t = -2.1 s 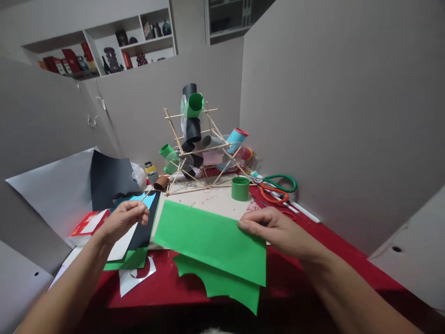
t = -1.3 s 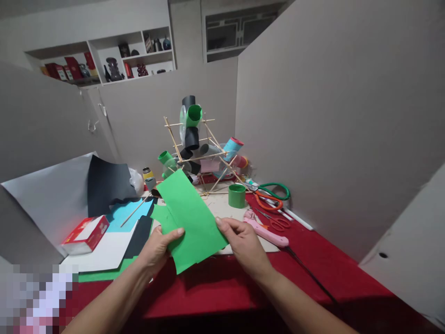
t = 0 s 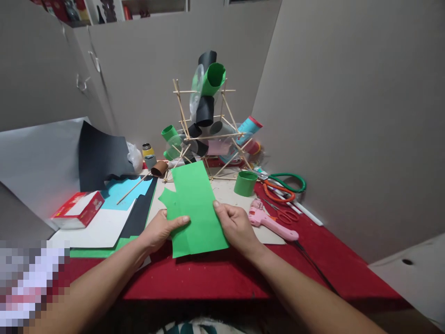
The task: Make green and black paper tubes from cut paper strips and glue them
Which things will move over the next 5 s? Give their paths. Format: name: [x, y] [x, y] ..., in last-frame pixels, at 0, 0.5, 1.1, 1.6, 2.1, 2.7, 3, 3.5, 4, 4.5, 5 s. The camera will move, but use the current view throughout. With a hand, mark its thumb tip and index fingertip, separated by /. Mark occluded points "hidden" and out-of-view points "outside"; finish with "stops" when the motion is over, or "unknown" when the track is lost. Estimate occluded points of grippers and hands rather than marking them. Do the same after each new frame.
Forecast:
green paper sheet with scalloped edge: [194, 212] [193, 211] [190, 207] [195, 213] [194, 216] [191, 210] [189, 210] [196, 221] [196, 217] [195, 218] [194, 214]
left hand: [190, 218]/[193, 210] [188, 217]/[192, 207] [185, 213]/[187, 203] [186, 217]/[190, 208] [189, 221]/[192, 213] [185, 215]/[189, 208] [184, 214]/[188, 209] [190, 223]/[195, 214] [191, 222]/[194, 213] [190, 221]/[193, 212] [189, 219]/[192, 208]
right hand: [214, 203]/[224, 222] [210, 206]/[215, 227] [206, 215]/[221, 235] [216, 207]/[227, 233] [206, 212]/[220, 235] [216, 224]/[224, 255] [213, 225]/[228, 251] [208, 203]/[214, 226] [209, 204]/[217, 228] [210, 212]/[221, 237] [213, 222]/[227, 251]

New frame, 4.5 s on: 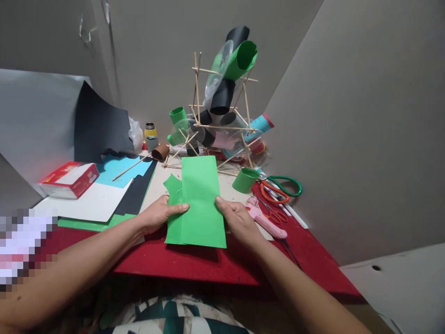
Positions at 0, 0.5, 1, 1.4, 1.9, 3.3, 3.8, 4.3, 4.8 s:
green paper sheet with scalloped edge: [197, 203] [196, 200] [194, 199] [197, 204] [195, 199] [189, 230] [194, 227] [191, 229] [185, 227]
left hand: [191, 206]/[194, 198] [190, 204]/[192, 193] [189, 204]/[192, 196] [191, 208]/[195, 199] [190, 204]/[193, 197] [193, 216]/[195, 199] [189, 221]/[188, 199] [186, 225]/[180, 199] [195, 217]/[195, 197]
right hand: [215, 200]/[220, 225] [216, 210]/[223, 238] [216, 214]/[219, 245] [210, 199]/[213, 221] [208, 208]/[216, 231] [199, 233]/[197, 210] unknown

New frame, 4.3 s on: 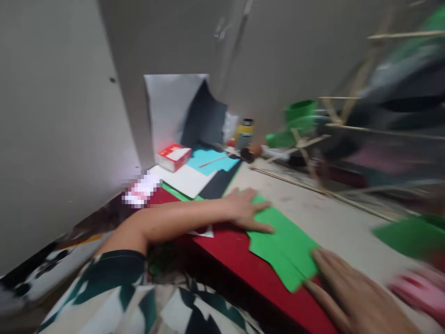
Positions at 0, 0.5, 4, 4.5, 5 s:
green paper sheet with scalloped edge: [282, 243] [272, 237] [271, 233] [269, 229] [271, 225]
left hand: [278, 236]/[272, 204] [294, 234]/[295, 211] [262, 203]/[257, 183] [260, 201]/[253, 184] [267, 192]/[268, 184]

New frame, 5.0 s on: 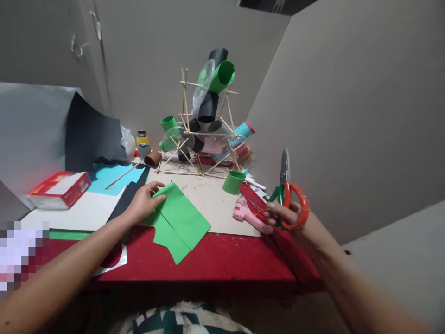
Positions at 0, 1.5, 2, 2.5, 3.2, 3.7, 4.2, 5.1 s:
green paper sheet with scalloped edge: [177, 222] [168, 237] [154, 264] [155, 266] [168, 233] [183, 221] [191, 219] [203, 216]
large scissors with orange and green handles: [287, 195] [225, 230] [225, 229] [220, 230] [256, 223] [269, 227] [277, 228] [271, 219]
left hand: [166, 196]/[166, 189] [145, 218]/[155, 195] unknown
right hand: [265, 202]/[270, 211] [204, 238]/[206, 234] [205, 238]/[207, 232] [198, 240]/[202, 234] [219, 225]/[231, 221] [231, 221]/[243, 222] [240, 224]/[251, 223] [238, 226]/[249, 226]

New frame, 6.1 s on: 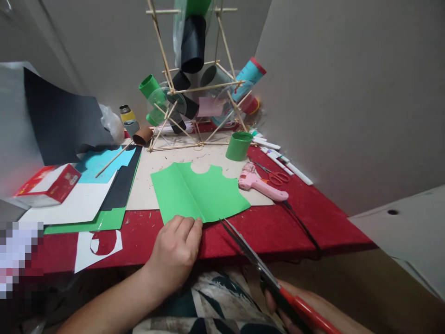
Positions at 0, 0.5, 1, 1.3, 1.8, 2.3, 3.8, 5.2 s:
green paper sheet with scalloped edge: [197, 193] [196, 195] [193, 197] [194, 200] [194, 198] [172, 202] [156, 212] [160, 213]
large scissors with orange and green handles: hidden hidden [259, 283] [259, 278] [258, 276] [257, 274] [243, 279] [241, 277]
left hand: [197, 232]/[203, 221] [204, 234]/[207, 224] [210, 238]/[215, 229] [153, 217]/[147, 198] [170, 209]/[177, 206] [175, 216]/[169, 195] [168, 231]/[162, 215] [175, 235]/[166, 213]

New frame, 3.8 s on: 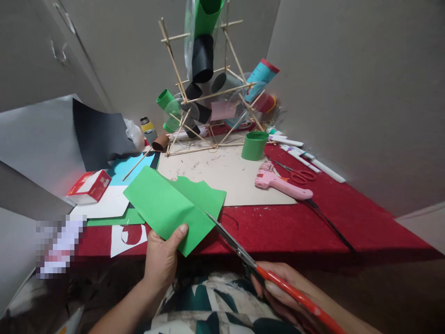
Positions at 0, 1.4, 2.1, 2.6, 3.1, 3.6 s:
green paper sheet with scalloped edge: [175, 207] [179, 207] [180, 212] [182, 214] [181, 216] [184, 221]
left hand: [186, 223]/[180, 210] [193, 226]/[185, 208] [172, 209]/[158, 192] [176, 210]/[160, 194] [174, 211]/[160, 194] [178, 216]/[163, 196]
right hand: [261, 280]/[271, 296] [262, 280]/[270, 294] [268, 282]/[257, 293] [262, 283]/[258, 291] [258, 280]/[264, 296] [261, 280]/[253, 293]

